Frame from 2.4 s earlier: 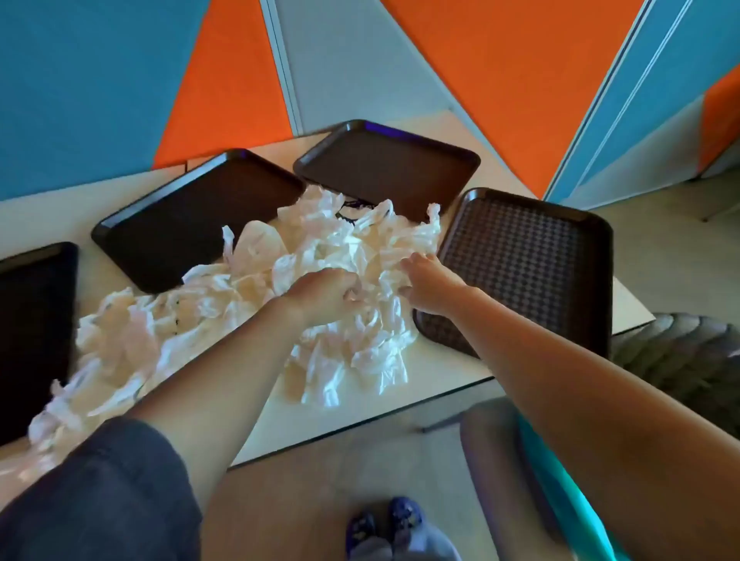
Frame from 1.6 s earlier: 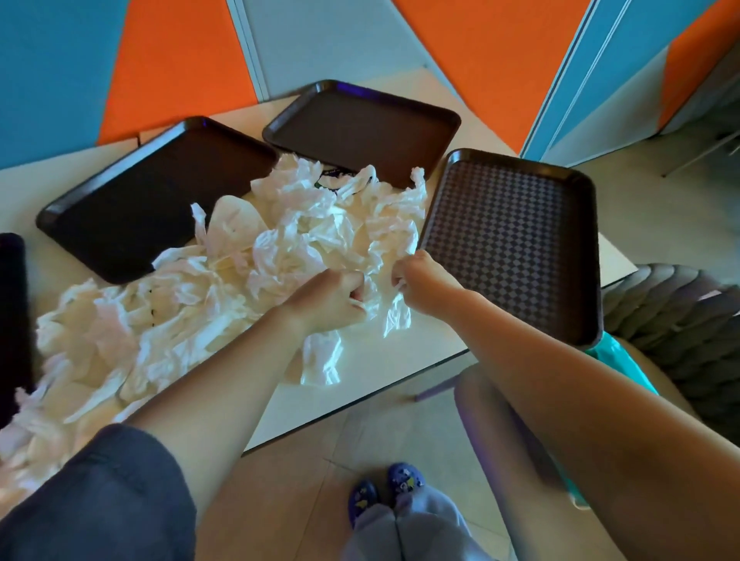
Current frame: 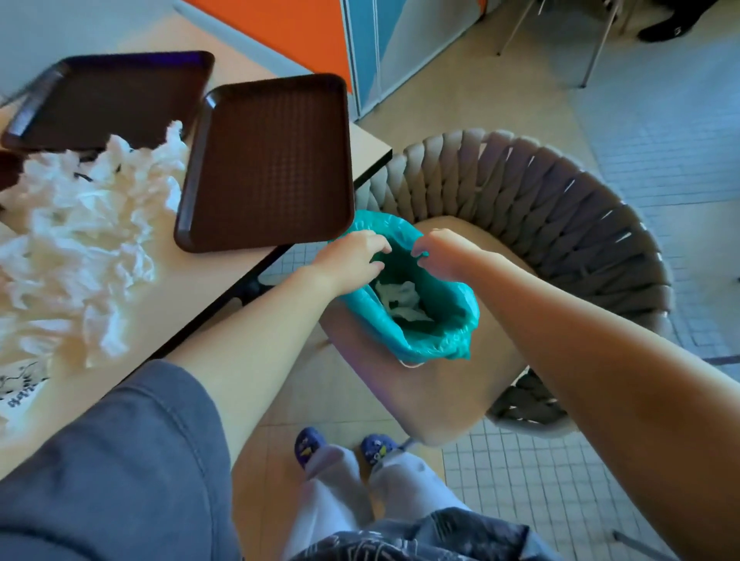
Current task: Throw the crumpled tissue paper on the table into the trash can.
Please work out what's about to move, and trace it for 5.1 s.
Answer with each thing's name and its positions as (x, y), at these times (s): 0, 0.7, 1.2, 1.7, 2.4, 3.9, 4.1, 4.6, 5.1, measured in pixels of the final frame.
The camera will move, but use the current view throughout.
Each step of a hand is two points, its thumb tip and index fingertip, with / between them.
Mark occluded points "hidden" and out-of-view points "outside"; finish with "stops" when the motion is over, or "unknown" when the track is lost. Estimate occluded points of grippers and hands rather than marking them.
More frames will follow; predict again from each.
crumpled white tissue: (104, 330) (104, 330) (104, 330) (139, 299) (186, 218) (400, 299) stops
left hand: (381, 262)/(389, 245) (138, 299)/(147, 274) (102, 357)/(120, 334) (100, 337)/(107, 330) (129, 222)/(146, 219) (357, 241)/(372, 236) (333, 236)/(345, 234) (199, 226)/(208, 211) (154, 263)/(144, 248)
right hand: (420, 256)/(414, 254) (206, 245)/(187, 233) (149, 279)/(123, 263) (180, 284)/(161, 265) (227, 201)/(215, 200) (393, 228)/(393, 225) (378, 205)/(375, 201) (252, 178)/(248, 168) (156, 207)/(148, 178)

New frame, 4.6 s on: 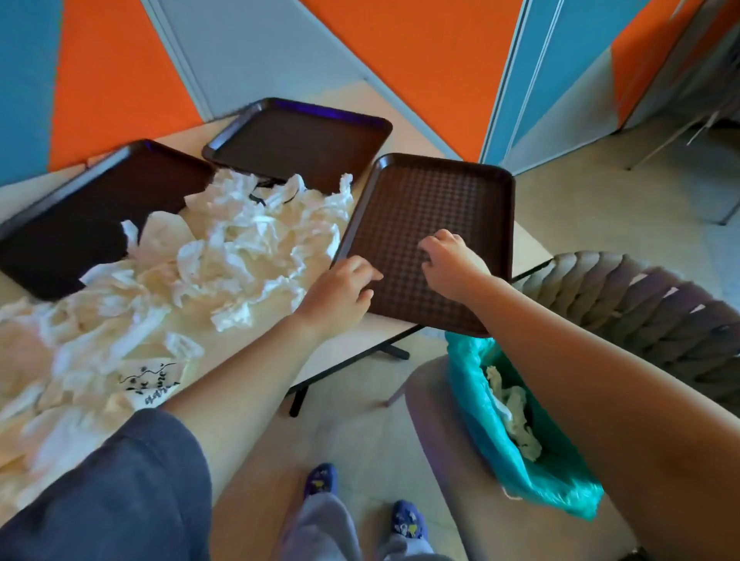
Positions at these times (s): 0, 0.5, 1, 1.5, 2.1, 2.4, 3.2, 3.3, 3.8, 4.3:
crumpled white tissue: (281, 289) (281, 289) (296, 262) (309, 249) (432, 251) (523, 318) (517, 409) stops
left hand: (367, 289)/(378, 276) (302, 302)/(296, 284) (272, 288)/(279, 289) (273, 254)/(276, 254) (389, 252)/(383, 252) (494, 306)/(498, 303) (524, 363)/(542, 362) (521, 351)/(537, 350) (424, 264)/(432, 258) (325, 229)/(342, 220)
right hand: (427, 257)/(422, 244) (321, 251)/(322, 222) (325, 253)/(323, 250) (340, 247)/(337, 241) (467, 255)/(462, 252) (561, 327)/(548, 324) (572, 375)/(561, 374) (572, 354)/(562, 350) (474, 243)/(469, 237) (368, 214)/(365, 192)

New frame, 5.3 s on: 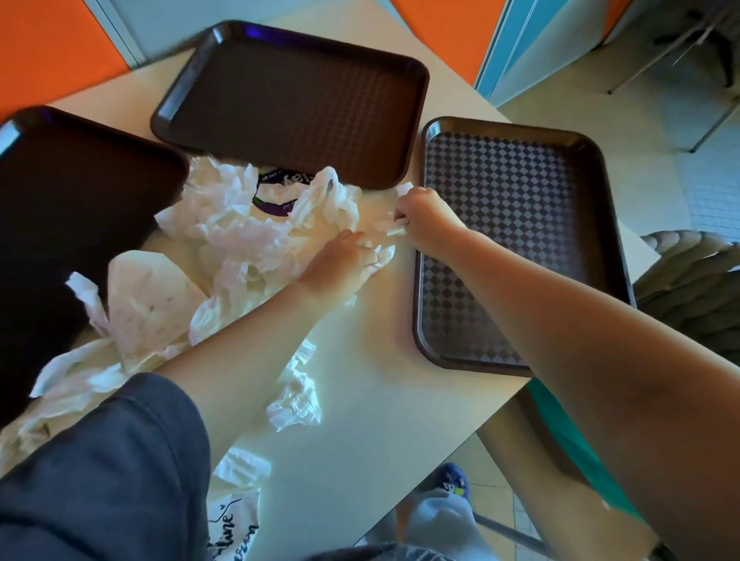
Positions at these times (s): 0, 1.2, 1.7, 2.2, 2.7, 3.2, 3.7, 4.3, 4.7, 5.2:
crumpled white tissue: (385, 231) outside (705, 453) (715, 485) hidden hidden hidden hidden hidden hidden
crumpled white tissue: (295, 399) (295, 399) (295, 399) (295, 399) (295, 399) (295, 399) (301, 418) (402, 391) (533, 390) (674, 407)
left hand: (374, 260)/(369, 259) (713, 351)/(706, 339) (671, 430)/(676, 423) (668, 408)/(675, 400) (522, 385)/(530, 369) (266, 394)/(280, 369) (280, 429)/(277, 416) (373, 419)/(380, 395) (526, 409)/(504, 403) (695, 423)/(690, 400)
right hand: (415, 215)/(397, 218) (738, 357)/(720, 343) (685, 437)/(679, 411) (698, 390)/(681, 388) (557, 337)/(548, 329) (319, 403)/(320, 370) (312, 439)/(320, 419) (431, 413)/(424, 401) (552, 400)/(548, 385) (692, 423)/(689, 390)

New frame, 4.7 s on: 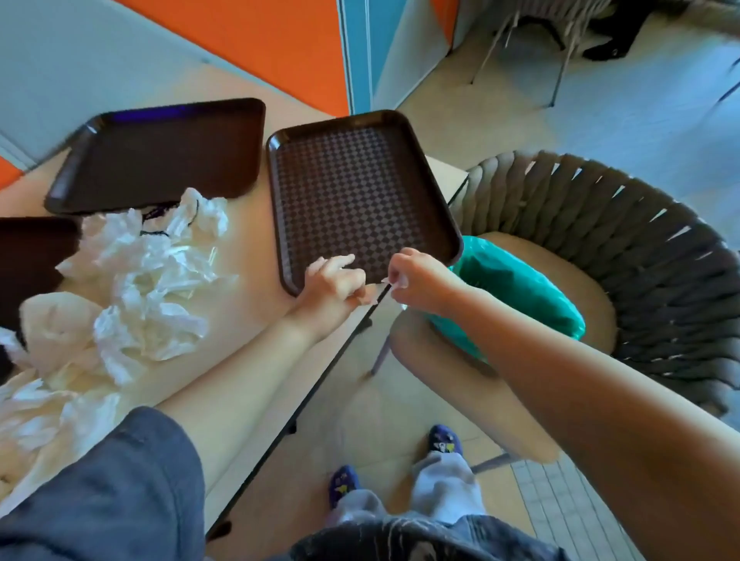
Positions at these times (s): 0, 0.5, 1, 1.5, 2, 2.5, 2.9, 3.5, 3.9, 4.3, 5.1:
crumpled white tissue: (380, 287) (508, 272) (506, 314) (506, 314) hidden hidden hidden hidden hidden hidden hidden
crumpled white tissue: hidden hidden hidden hidden (183, 322) (183, 322) (181, 336) (222, 292) (364, 238) (454, 279) (503, 322)
left hand: (367, 296)/(351, 298) (508, 271)/(501, 258) (478, 282)/(499, 279) (454, 292)/(462, 287) (316, 334)/(307, 303) (158, 380)/(140, 339) (150, 365)/(135, 339) (175, 319)/(175, 296) (313, 263)/(311, 266) (469, 263)/(468, 251) (493, 286)/(499, 273)
right hand: (393, 288)/(390, 279) (523, 279)/(517, 258) (530, 300)/(512, 293) (486, 268)/(473, 266) (342, 278)/(332, 262) (200, 334)/(180, 311) (191, 325)/(190, 313) (241, 280)/(248, 276) (358, 233)/(369, 236) (501, 237)/(495, 240) (515, 288)/(507, 281)

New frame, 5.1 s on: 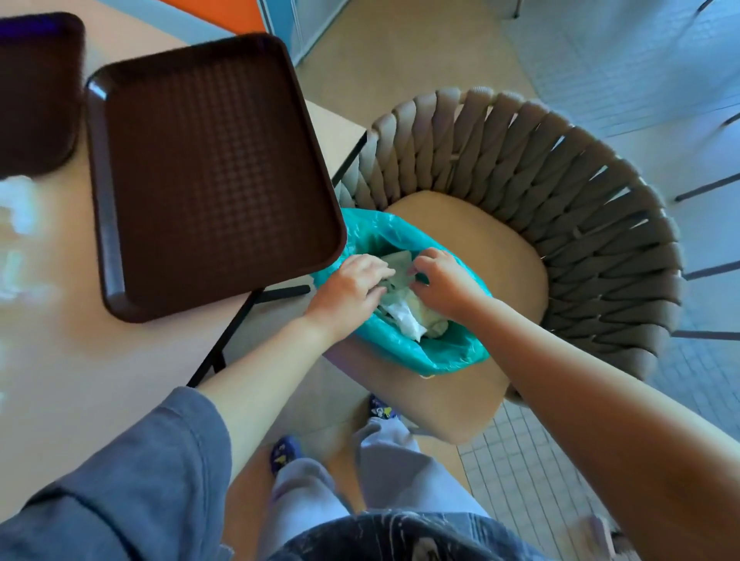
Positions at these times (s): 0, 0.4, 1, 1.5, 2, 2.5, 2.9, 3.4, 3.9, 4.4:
paper cup with black doodles and tissue: outside outside outside outside outside (23, 432) (217, 311) (418, 270) (392, 284) (392, 284)
left hand: (379, 286)/(388, 268) (309, 322)/(319, 302) (12, 509)/(13, 475) outside outside (15, 502)/(14, 472) (199, 369)/(209, 348) (407, 312)/(413, 284) (387, 292)/(390, 276) (271, 347)/(279, 331)
right hand: (411, 281)/(406, 270) (376, 259)/(366, 222) (76, 402)/(59, 362) outside (55, 454)/(31, 434) (106, 395)/(114, 397) (294, 302)/(283, 299) (433, 317)/(432, 294) (423, 275)/(440, 282) (324, 265)/(335, 232)

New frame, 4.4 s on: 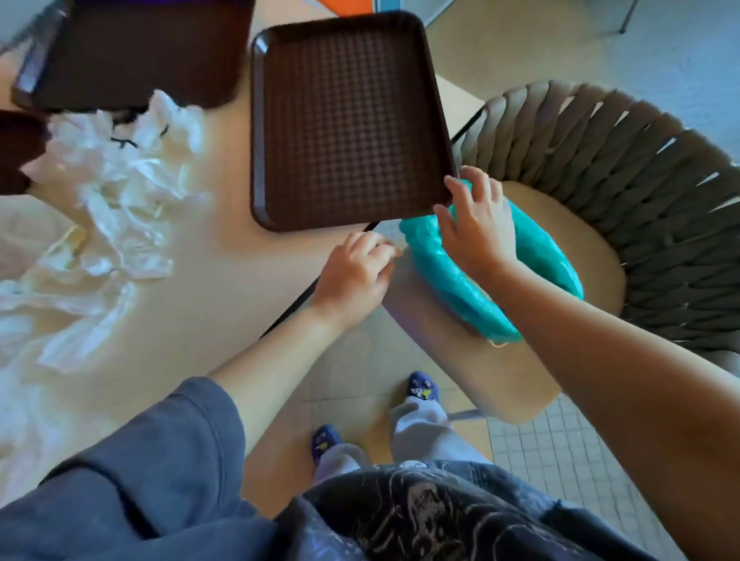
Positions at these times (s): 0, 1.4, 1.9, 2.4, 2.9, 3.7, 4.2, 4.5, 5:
crumpled white tissue: hidden (28, 478) (38, 451) (153, 354) (364, 251) (501, 261) (489, 267) (481, 266) (499, 288)
left hand: (383, 267)/(391, 256) (43, 525)/(34, 499) (32, 471)/(27, 467) (124, 368)/(121, 363) (326, 255)/(329, 251) (478, 266)/(475, 260) (481, 244)/(471, 253) (453, 255)/(456, 250) (346, 305)/(351, 278)
right hand: (439, 207)/(451, 181) (94, 449)/(84, 437) (120, 388)/(118, 389) (247, 300)/(259, 302) (431, 226)/(436, 233) (534, 258)/(520, 252) (488, 302)/(473, 296) (490, 284)/(487, 279) (398, 271)/(404, 240)

